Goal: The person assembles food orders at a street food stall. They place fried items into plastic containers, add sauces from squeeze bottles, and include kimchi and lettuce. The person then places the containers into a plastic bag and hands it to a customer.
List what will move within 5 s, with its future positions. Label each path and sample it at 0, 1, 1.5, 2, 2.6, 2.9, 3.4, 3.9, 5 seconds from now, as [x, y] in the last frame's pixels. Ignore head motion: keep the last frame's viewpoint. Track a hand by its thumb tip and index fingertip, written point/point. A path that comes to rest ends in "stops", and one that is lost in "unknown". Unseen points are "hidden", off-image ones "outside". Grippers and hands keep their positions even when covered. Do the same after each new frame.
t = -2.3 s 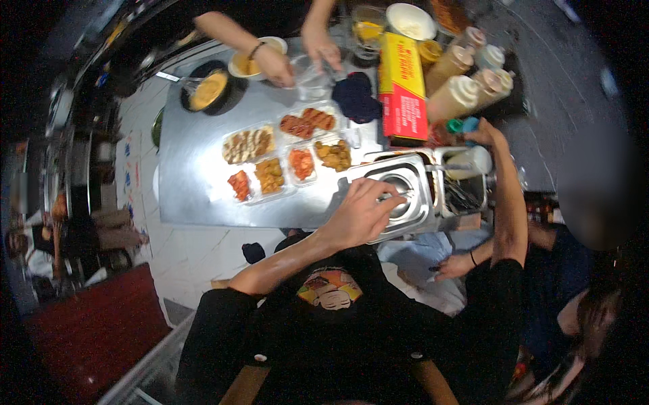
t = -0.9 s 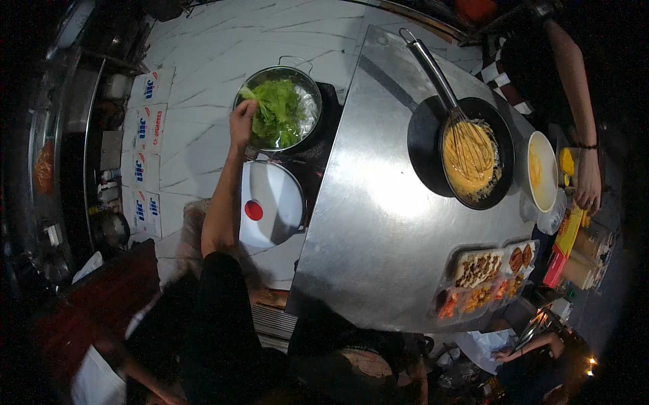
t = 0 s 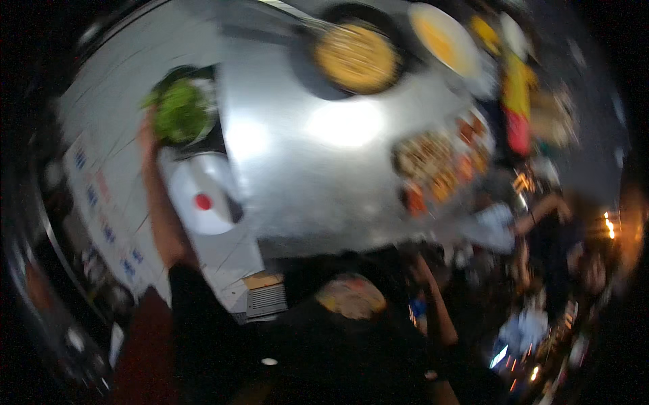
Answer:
green lettuce leaf: [170, 107] [445, 195] stops
green lettuce leaf: hidden hidden [183, 111] [158, 118] [434, 133] [451, 145] [480, 160] stops
shaker jar with blue lid: [536, 146] [536, 146] [536, 146] [536, 146] [536, 146] [536, 146] [536, 146] [562, 153] [488, 255]
left hand: [152, 118]/[155, 111] [208, 121]/[204, 118] [166, 108]/[161, 111] [131, 119]/[131, 114] [452, 141]/[444, 135] [466, 160]/[458, 143] [496, 193]/[503, 184] [460, 244]/[472, 238] [436, 187]/[442, 179]
right hand: [404, 265]/[402, 252] [399, 258]/[398, 249] [403, 283]/[402, 277] [392, 268]/[390, 261] [436, 231]/[433, 225] [450, 237]/[446, 235] [546, 154]/[547, 147] [560, 156]/[572, 147] [487, 278]/[508, 236]

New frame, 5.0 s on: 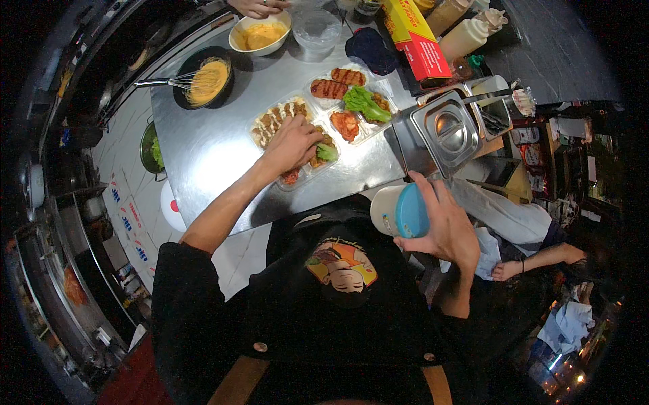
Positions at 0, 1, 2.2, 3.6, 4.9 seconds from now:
green lettuce leaf: [324, 152] [307, 143] stops
shaker jar with blue lid: [400, 211] [344, 122] [366, 65] [372, 103] [536, 90]
left hand: [314, 150]/[320, 140] [252, 193]/[252, 185] [280, 217]/[282, 212] [342, 171]/[336, 135] [473, 117]/[466, 86]
right hand: [402, 243]/[418, 173] [341, 157]/[349, 103] [353, 87]/[377, 42] [366, 132]/[392, 85] [467, 220]/[474, 205]

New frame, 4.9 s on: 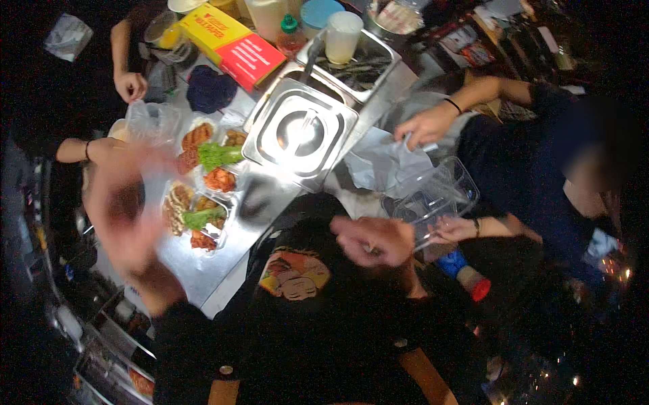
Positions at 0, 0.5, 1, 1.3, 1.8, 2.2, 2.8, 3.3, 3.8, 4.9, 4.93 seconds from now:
clear plastic lid: [438, 200] [438, 200] [420, 231] [414, 236] [379, 227] [200, 249] [193, 227] [202, 229] [203, 209] [215, 221] [215, 222]
clear plastic lid: hidden hidden hidden hidden hidden hidden [179, 257] [166, 271] stops
left hand: [187, 214]/[184, 161] [253, 305]/[256, 301] [234, 307]/[233, 300] [253, 285]/[253, 270] [322, 255]/[294, 205] [161, 284]/[169, 264] [160, 289]/[170, 277] [166, 271]/[164, 253] [165, 204]/[164, 194] [201, 212]/[176, 201] [200, 213]/[177, 201]
right hand: [355, 233]/[349, 217] [475, 160]/[479, 152] [452, 168]/[452, 178] [448, 192]/[452, 194] [430, 218]/[447, 197] [188, 214]/[192, 209] [188, 203]/[190, 202] [234, 223]/[218, 229] [216, 192]/[213, 184] [198, 213]/[181, 196] [197, 215]/[179, 197]

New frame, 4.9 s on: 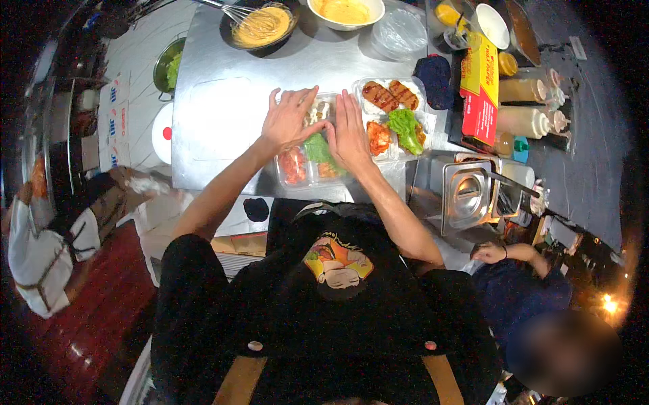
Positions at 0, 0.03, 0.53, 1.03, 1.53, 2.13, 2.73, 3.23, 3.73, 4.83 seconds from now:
clear plastic lid: [311, 139] [310, 140] [308, 144] [300, 147] [293, 148] [295, 148] [292, 144] [289, 147] [278, 136] [271, 144]
clear plastic lid: [219, 119] [219, 119] [219, 119] [219, 119] [219, 119] [219, 119] [219, 119] [219, 119] [215, 116] [342, 79]
left hand: [322, 122]/[314, 86] [320, 121]/[315, 88] [320, 170]/[302, 117] [310, 152]/[292, 118] [303, 157]/[281, 129] [307, 116]/[297, 87] [302, 156]/[285, 122] [301, 120]/[298, 99] [248, 86]/[230, 72] [288, 89]/[306, 83]
right hand: [326, 123]/[336, 95] [323, 123]/[333, 93] [302, 139]/[323, 91] [310, 166]/[333, 131] [305, 177]/[331, 132] [306, 137]/[326, 97] [299, 129]/[307, 90] [295, 174]/[294, 146] [291, 159]/[306, 120] [417, 73]/[406, 80]

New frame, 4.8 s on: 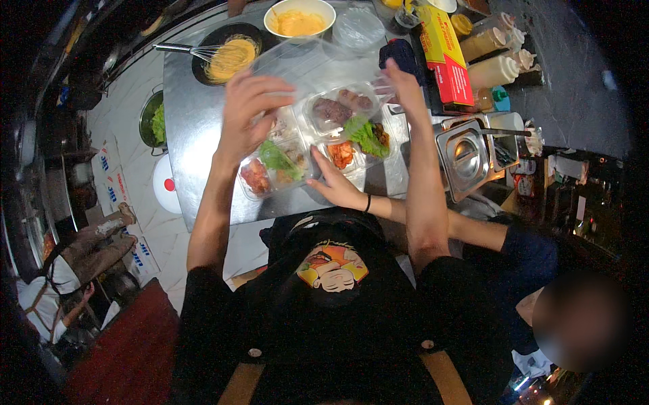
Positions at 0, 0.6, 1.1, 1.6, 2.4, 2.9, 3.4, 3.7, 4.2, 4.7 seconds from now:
green lettuce leaf: [364, 135] [364, 135] [364, 135] [364, 135] [364, 135] [364, 135] [364, 135] [364, 135] [340, 127] [339, 124]
clear meal tray with grilled patties: [350, 128] [350, 128] [350, 128] [328, 127] [333, 122] [324, 131] [324, 131] [324, 131] [321, 139] [322, 143]
clear plastic lid: [319, 89] [383, 72] [457, 85] [337, 125] [334, 120] [333, 121] [329, 126] [323, 124] [323, 136] [324, 139]
left hand: [275, 111]/[289, 101] [287, 60]/[297, 46] [317, 87]/[319, 86] [301, 91]/[306, 88] [301, 114]/[288, 93] [332, 113]/[303, 84] [328, 138]/[321, 93] [333, 132]/[313, 90] [343, 120]/[346, 99] [327, 118]/[323, 102]
right hand: [384, 64]/[377, 74] [457, 69]/[449, 57] [564, 91]/[559, 60] [391, 133]/[392, 124] [373, 130]/[372, 119] [363, 134]/[366, 113] [321, 112]/[324, 85] [327, 145]/[357, 115] [328, 157]/[350, 115] [332, 140]/[350, 111]

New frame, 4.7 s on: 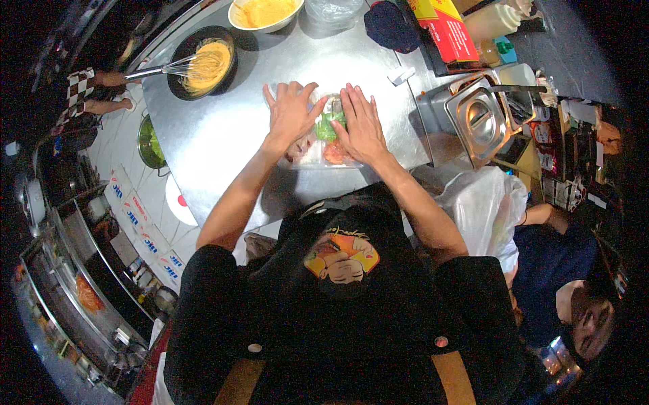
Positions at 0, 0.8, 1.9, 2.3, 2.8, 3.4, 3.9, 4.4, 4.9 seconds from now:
green lettuce leaf: [328, 122] [312, 124] [276, 163] [290, 172] [285, 166] [285, 166] [285, 166] [296, 160] [393, 193]
clear meal tray with grilled patties: [322, 129] [321, 137] [290, 144] [289, 147] [284, 148] [284, 148] [284, 148] [283, 149] [355, 132]
clear plastic lid: [322, 128] [321, 136] [291, 142] [290, 143] [292, 142] [287, 145] [284, 144] [283, 145] [345, 124]
left hand: [321, 102]/[314, 85] [315, 137]/[293, 96] [278, 124]/[261, 102] [282, 166]/[244, 146] [289, 126]/[275, 97] [302, 169]/[273, 136] [282, 157]/[272, 137] [276, 149]/[234, 128] [270, 122]/[265, 94]
right hand: [331, 124]/[344, 89] [328, 104]/[345, 79] [300, 145]/[316, 106] [290, 129]/[324, 86] [284, 143]/[321, 89] [284, 127]/[292, 91] [291, 164]/[288, 135] [297, 153]/[308, 121] [383, 134]/[393, 100]

